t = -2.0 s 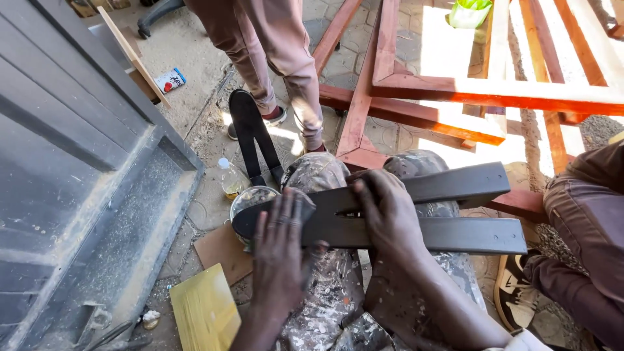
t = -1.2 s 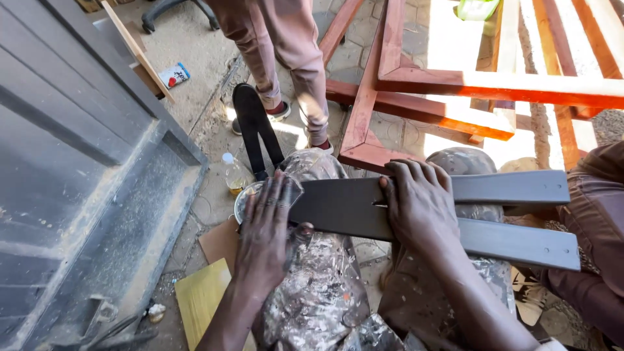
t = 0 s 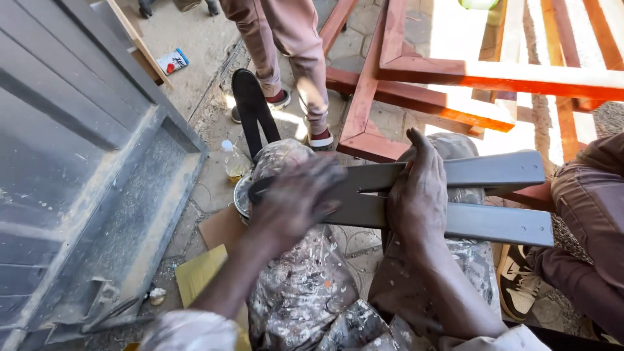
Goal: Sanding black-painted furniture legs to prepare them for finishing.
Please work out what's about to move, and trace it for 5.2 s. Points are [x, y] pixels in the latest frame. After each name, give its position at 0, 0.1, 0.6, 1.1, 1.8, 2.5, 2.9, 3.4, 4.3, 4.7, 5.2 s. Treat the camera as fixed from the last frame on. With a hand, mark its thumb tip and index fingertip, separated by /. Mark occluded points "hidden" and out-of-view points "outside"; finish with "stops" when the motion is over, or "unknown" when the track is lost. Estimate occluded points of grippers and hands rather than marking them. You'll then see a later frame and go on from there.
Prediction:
black forked wooden furniture leg: [378, 200] [385, 201] [383, 212] [386, 211] [376, 207] [349, 207] [359, 189] [364, 187] [344, 218] [346, 215] [350, 216]
folded piece of sandpaper: [327, 180] [290, 189] [281, 204] [314, 217] [355, 232] [455, 214] [401, 224] [394, 213] [218, 208] [220, 211] [245, 219]
left hand: [340, 206]/[343, 170] [289, 224]/[301, 178] [258, 225]/[278, 201] [298, 243]/[322, 223] [339, 237]/[365, 208] [460, 215]/[452, 212] [419, 224]/[410, 221] [415, 217]/[392, 211] [209, 202]/[202, 202] [214, 201]/[210, 189] [245, 213]/[241, 201]
right hand: [410, 168]/[412, 131] [412, 172]/[411, 141] [416, 247]/[434, 199] [554, 237]/[514, 202] [544, 162]/[470, 176] [526, 180]/[457, 185] [543, 184]/[466, 186] [553, 201]/[469, 189] [521, 219]/[509, 214] [376, 249]/[377, 211] [385, 241]/[408, 189]

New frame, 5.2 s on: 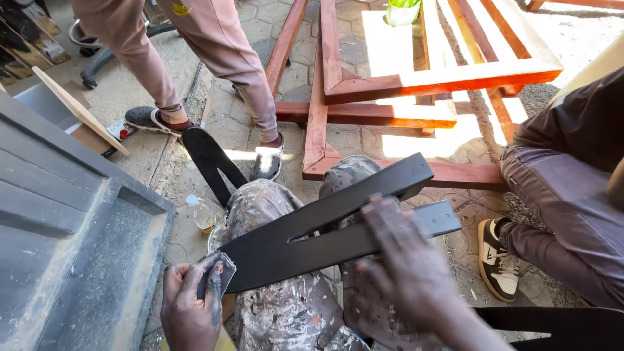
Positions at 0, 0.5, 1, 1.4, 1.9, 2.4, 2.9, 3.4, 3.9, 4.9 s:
black forked wooden furniture leg: [322, 246] [327, 249] [317, 245] [320, 244] [319, 230] [335, 234] [336, 246] [332, 246] [340, 249] [335, 253]
folded piece of sandpaper: [219, 273] [227, 271] [226, 265] [250, 249] [400, 186] [350, 207] [356, 198] [265, 234] [408, 168] [182, 282]
left hand: [218, 266]/[213, 256] [225, 261]/[218, 254] [235, 267]/[220, 251] [260, 251]/[255, 232] [396, 188]/[405, 186] [354, 210]/[357, 210] [361, 201]/[363, 194] [280, 230]/[274, 222] [411, 169]/[413, 165] [190, 286]/[186, 267]
right hand: [359, 263]/[368, 209] [412, 239]/[431, 194] [315, 275]/[325, 218] [416, 191]/[435, 189] [436, 195]/[436, 157] [437, 201]/[435, 159] [432, 200]/[428, 160] [440, 167]/[446, 152] [430, 171]/[425, 157] [336, 244]/[331, 203]

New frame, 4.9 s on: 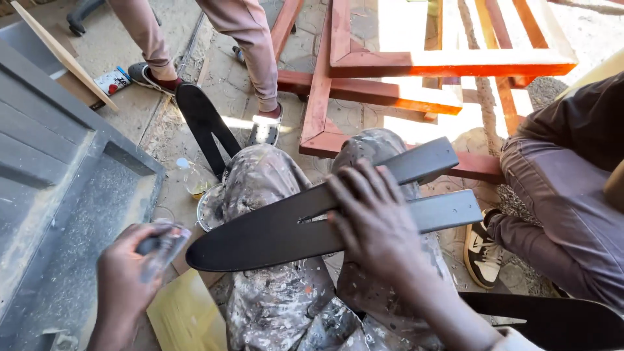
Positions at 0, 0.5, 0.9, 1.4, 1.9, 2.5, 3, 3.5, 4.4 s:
black forked wooden furniture leg: [327, 226] [331, 221] [338, 167] [320, 184] [315, 202] [310, 188] [306, 190] [301, 187] [346, 178]
folded piece of sandpaper: [166, 244] [219, 222] [188, 137] [212, 145] [227, 175] [349, 208] [364, 226] [371, 227] [158, 150]
left hand: [174, 249]/[170, 229] [239, 225]/[208, 202] [195, 141]/[183, 127] [222, 143]/[225, 134] [255, 175]/[253, 167] [362, 199]/[367, 189] [389, 220]/[392, 225] [380, 218]/[385, 224] [176, 151]/[159, 143]
right hand: [328, 217]/[327, 175] [406, 154]/[412, 139] [445, 162]/[448, 152] [437, 195]/[446, 160] [423, 197]/[411, 177] [426, 175]/[406, 156] [421, 186]/[394, 164] [447, 184]/[396, 184] [471, 165]/[481, 172]

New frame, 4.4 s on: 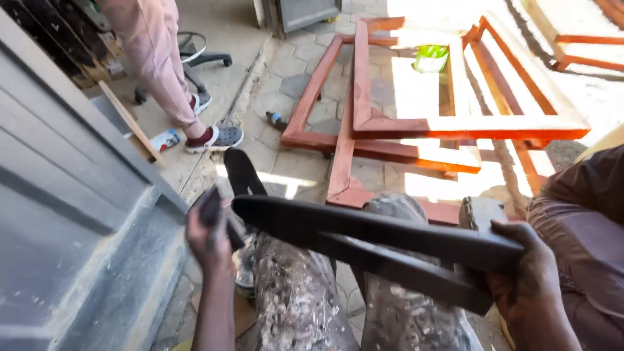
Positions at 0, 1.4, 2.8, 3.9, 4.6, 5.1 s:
black forked wooden furniture leg: [375, 236] [336, 235] [342, 235] [333, 241] [356, 210] [375, 219]
folded piece of sandpaper: [213, 207] [209, 239] [213, 252] [186, 243] [183, 250] [258, 227]
left hand: [227, 208]/[213, 200] [224, 236]/[220, 235] [214, 253]/[218, 255] [187, 233]/[188, 234] [184, 256]/[180, 238] [267, 243]/[259, 216]
right hand: [494, 228]/[504, 234] [257, 266]/[256, 219] [255, 283]/[262, 215] [270, 276]/[263, 219] [261, 256]/[262, 240] [288, 227]/[292, 227]

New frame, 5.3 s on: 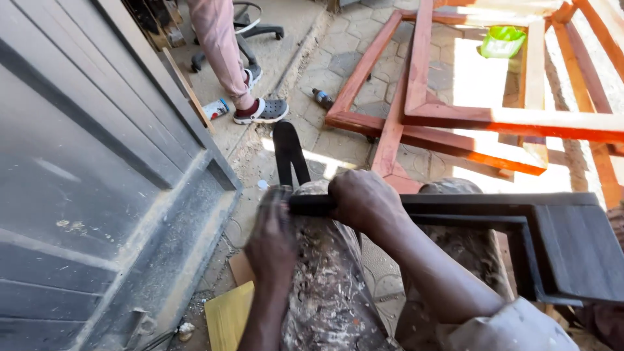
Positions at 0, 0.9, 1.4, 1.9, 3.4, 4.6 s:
black forked wooden furniture leg: [434, 207] [439, 213] [432, 210] [438, 205] [399, 211] [375, 194]
folded piece of sandpaper: [276, 200] [366, 208] [282, 210] [282, 204] [308, 209] [376, 221]
left hand: [285, 222]/[283, 199] [374, 217]/[372, 189] [305, 211]/[300, 191] [298, 211]/[293, 189] [281, 215]/[304, 186] [375, 210]/[371, 224]
right hand: [332, 207]/[342, 205] [416, 202]/[428, 211] [401, 204]/[416, 205] [394, 209]/[416, 204] [383, 236]/[379, 227] [385, 175]/[373, 185]

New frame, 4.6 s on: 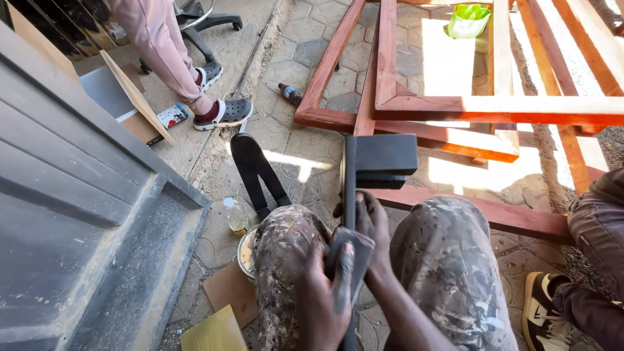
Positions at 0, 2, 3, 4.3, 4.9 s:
black forked wooden furniture leg: [349, 216] [385, 244] [407, 259] [410, 238] [400, 249]
folded piece of sandpaper: [351, 255] [394, 345] outside [415, 142] [403, 158]
left hand: [348, 245]/[345, 257] [402, 339]/[381, 338] outside [424, 142]/[409, 153] [417, 159]/[398, 168]
right hand: [358, 195]/[346, 205] [387, 185]/[370, 180] [428, 180]/[386, 178] [454, 143]/[413, 138] [435, 145]/[404, 142]

